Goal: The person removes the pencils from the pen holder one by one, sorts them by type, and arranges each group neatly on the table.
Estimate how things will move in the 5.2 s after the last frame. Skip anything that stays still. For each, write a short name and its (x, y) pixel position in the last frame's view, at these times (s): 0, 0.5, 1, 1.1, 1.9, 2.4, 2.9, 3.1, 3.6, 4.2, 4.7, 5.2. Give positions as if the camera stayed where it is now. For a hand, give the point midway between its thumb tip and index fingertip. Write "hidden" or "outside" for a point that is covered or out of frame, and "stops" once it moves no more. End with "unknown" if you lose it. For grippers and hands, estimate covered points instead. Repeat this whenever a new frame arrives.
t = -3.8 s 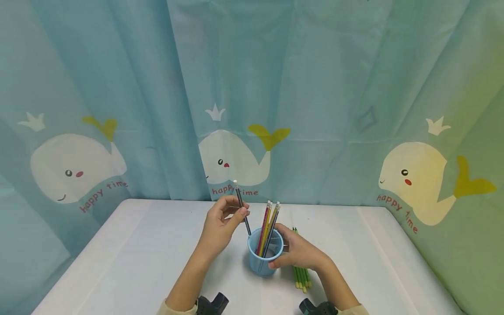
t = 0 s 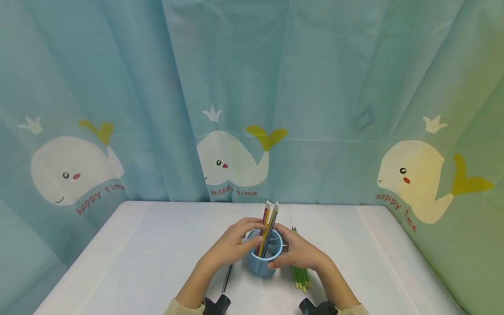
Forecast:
red striped pencil: (262, 230) (260, 230) (254, 223) (252, 220) (233, 228) (225, 233) (221, 244) (220, 245) (221, 250) (223, 253) (228, 266) (228, 266)
left hand: (264, 234) (264, 232) (256, 224) (254, 220) (238, 217) (230, 219) (227, 226) (227, 229) (228, 236) (229, 239) (229, 239) (234, 228)

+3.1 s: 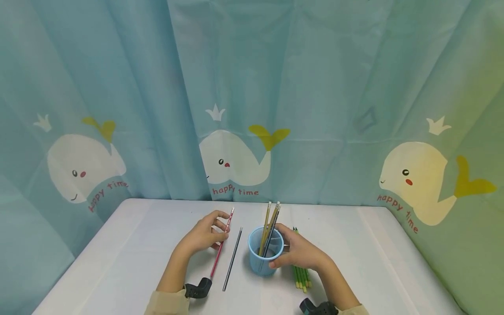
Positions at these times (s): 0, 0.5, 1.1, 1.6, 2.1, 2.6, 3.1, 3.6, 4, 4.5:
red striped pencil: (222, 243) (224, 248) (226, 251) (232, 262) stops
left hand: (228, 227) (229, 235) (230, 238) (230, 238) (235, 227) (250, 226) (263, 235) (268, 233) (268, 233) (264, 230)

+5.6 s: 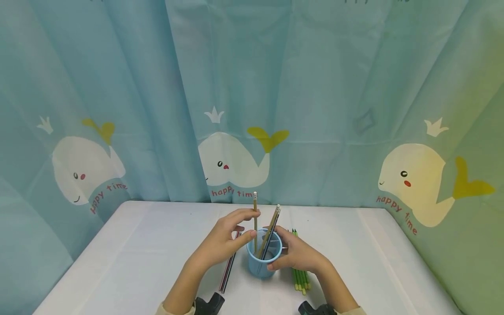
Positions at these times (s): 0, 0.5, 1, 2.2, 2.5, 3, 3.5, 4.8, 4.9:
yellow striped pencil: (256, 224) (253, 222) (242, 220) (220, 228) (220, 241) (221, 247) (223, 253) (229, 268) (229, 268)
left hand: (259, 224) (256, 220) (245, 214) (227, 216) (228, 224) (228, 233) (229, 241) (258, 231) (265, 234)

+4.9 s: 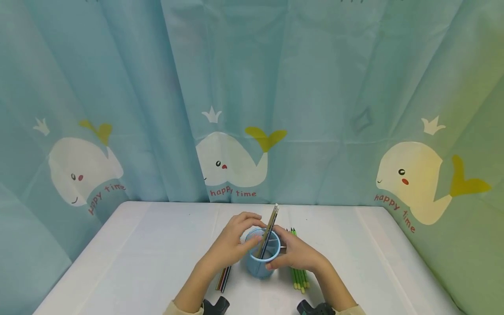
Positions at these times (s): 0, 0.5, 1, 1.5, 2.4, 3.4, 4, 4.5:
yellow striped pencil: (267, 232) (267, 233) (262, 230) (256, 227) (244, 217) (231, 221) (221, 228) (220, 245)
left hand: (264, 234) (274, 237) (267, 234) (260, 225) (246, 214) (228, 211) (223, 210) (224, 224)

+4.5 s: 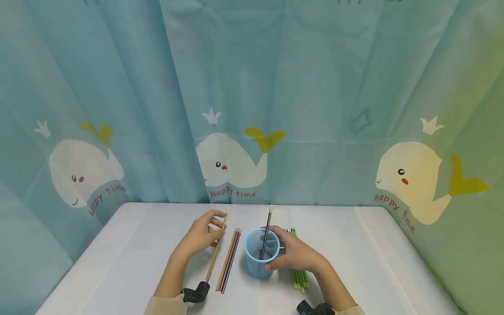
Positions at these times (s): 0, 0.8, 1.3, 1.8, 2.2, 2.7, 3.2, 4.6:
yellow striped pencil: (218, 244) (223, 270) stops
black and silver striped pencil: (266, 233) (266, 233) (266, 233) (266, 233) (266, 233) (263, 234) (262, 231) (213, 234)
left hand: (224, 224) (226, 237) (229, 226) (261, 231) (271, 238) (268, 236) (263, 230) (216, 210)

